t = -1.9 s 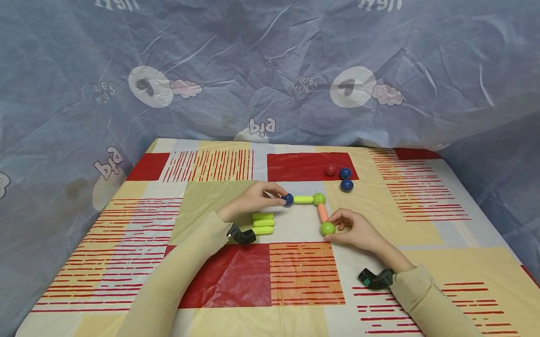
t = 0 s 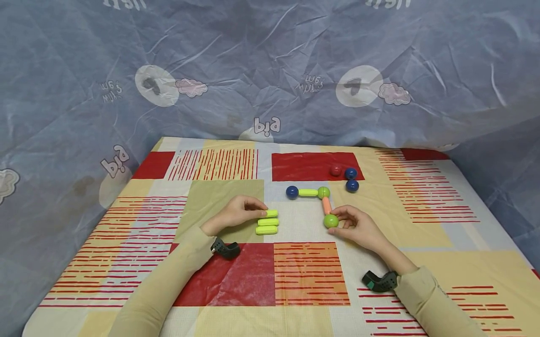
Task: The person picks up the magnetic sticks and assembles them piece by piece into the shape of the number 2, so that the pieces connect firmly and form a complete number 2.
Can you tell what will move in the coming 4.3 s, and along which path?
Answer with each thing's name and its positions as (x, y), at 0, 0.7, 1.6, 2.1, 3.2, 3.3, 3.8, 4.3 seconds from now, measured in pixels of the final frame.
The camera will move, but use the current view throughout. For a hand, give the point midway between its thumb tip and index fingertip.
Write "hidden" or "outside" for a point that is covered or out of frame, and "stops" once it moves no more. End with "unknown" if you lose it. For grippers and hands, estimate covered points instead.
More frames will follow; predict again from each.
yellow-green magnetic stick: (269, 213) (286, 210) (312, 220) stops
left hand: (272, 212) (291, 209) (317, 218) (320, 220) (321, 205) (322, 200) (335, 172) (346, 160)

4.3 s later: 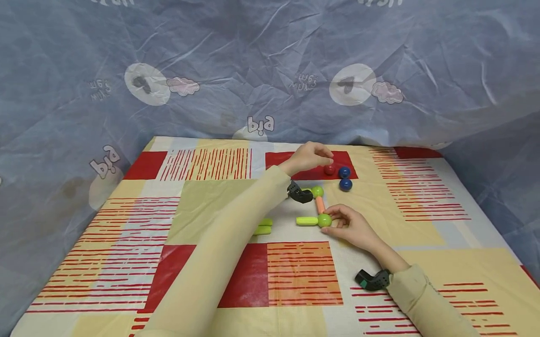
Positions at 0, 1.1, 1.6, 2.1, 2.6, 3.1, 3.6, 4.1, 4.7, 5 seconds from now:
red magnetic ball: (329, 169) (327, 169) (327, 170) (326, 171) (324, 171) (317, 181) (302, 199) (289, 211) (287, 216) (288, 218)
left hand: (339, 159) (339, 169) (338, 173) (339, 172) (335, 171) (329, 181) (314, 198) (300, 212) (297, 216) (297, 218)

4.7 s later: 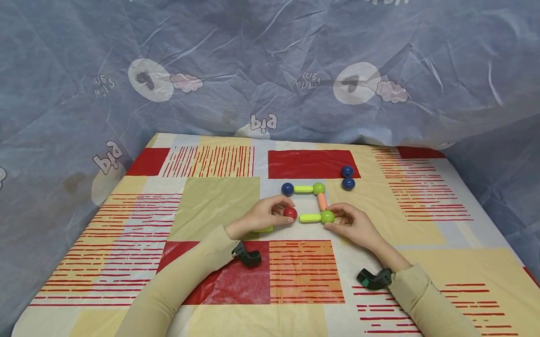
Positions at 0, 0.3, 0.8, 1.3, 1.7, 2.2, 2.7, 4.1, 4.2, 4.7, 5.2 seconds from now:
magnetic ball-and-stick assembly: (321, 201) (322, 201) (322, 201) (321, 201) (321, 201) (320, 200) (319, 197) (316, 191) stops
yellow-green magnetic stick: (310, 218) (310, 218) (310, 218) (310, 218) (310, 217) (309, 215) (307, 213) (304, 206) stops
left hand: (299, 215) (300, 217) (301, 219) (300, 217) (300, 217) (299, 215) (297, 211) (292, 204) stops
right hand: (332, 217) (333, 217) (332, 217) (332, 217) (332, 217) (331, 216) (330, 212) (324, 205) (317, 209) (286, 222) (276, 226)

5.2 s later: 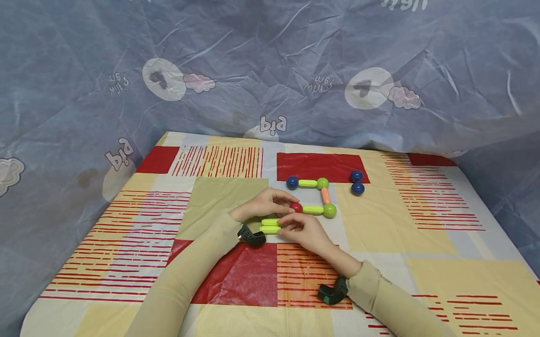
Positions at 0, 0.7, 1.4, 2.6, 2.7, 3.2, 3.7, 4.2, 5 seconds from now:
yellow-green magnetic stick: (270, 229) (270, 230) (277, 232) (302, 224) (302, 224) (304, 222) (304, 223) (300, 225) (297, 225)
right hand: (285, 228) (282, 233) (289, 234) (312, 229) (312, 228) (314, 226) (313, 227) (309, 225) (305, 227)

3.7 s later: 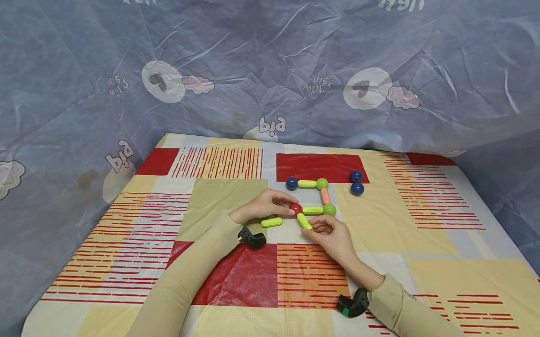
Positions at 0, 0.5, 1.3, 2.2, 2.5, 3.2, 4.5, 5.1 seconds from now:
right hand: (312, 227) (309, 226) (305, 227) (305, 227) (305, 228) (346, 191) (364, 184) (363, 188)

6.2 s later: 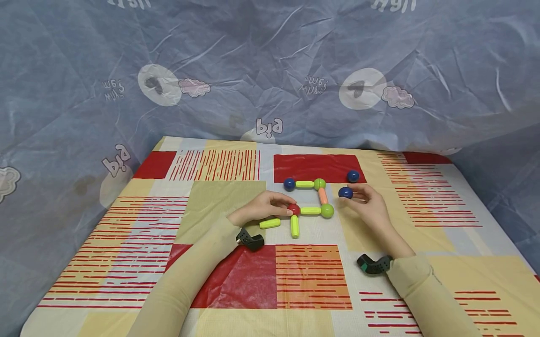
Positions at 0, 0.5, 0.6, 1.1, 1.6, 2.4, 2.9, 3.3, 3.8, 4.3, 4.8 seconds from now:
blue magnetic ball: (346, 194) (327, 203) (322, 207) (309, 228) (304, 239) (300, 243) stops
right hand: (351, 192) (331, 203) (327, 207) (314, 229) (309, 240) (305, 246) stops

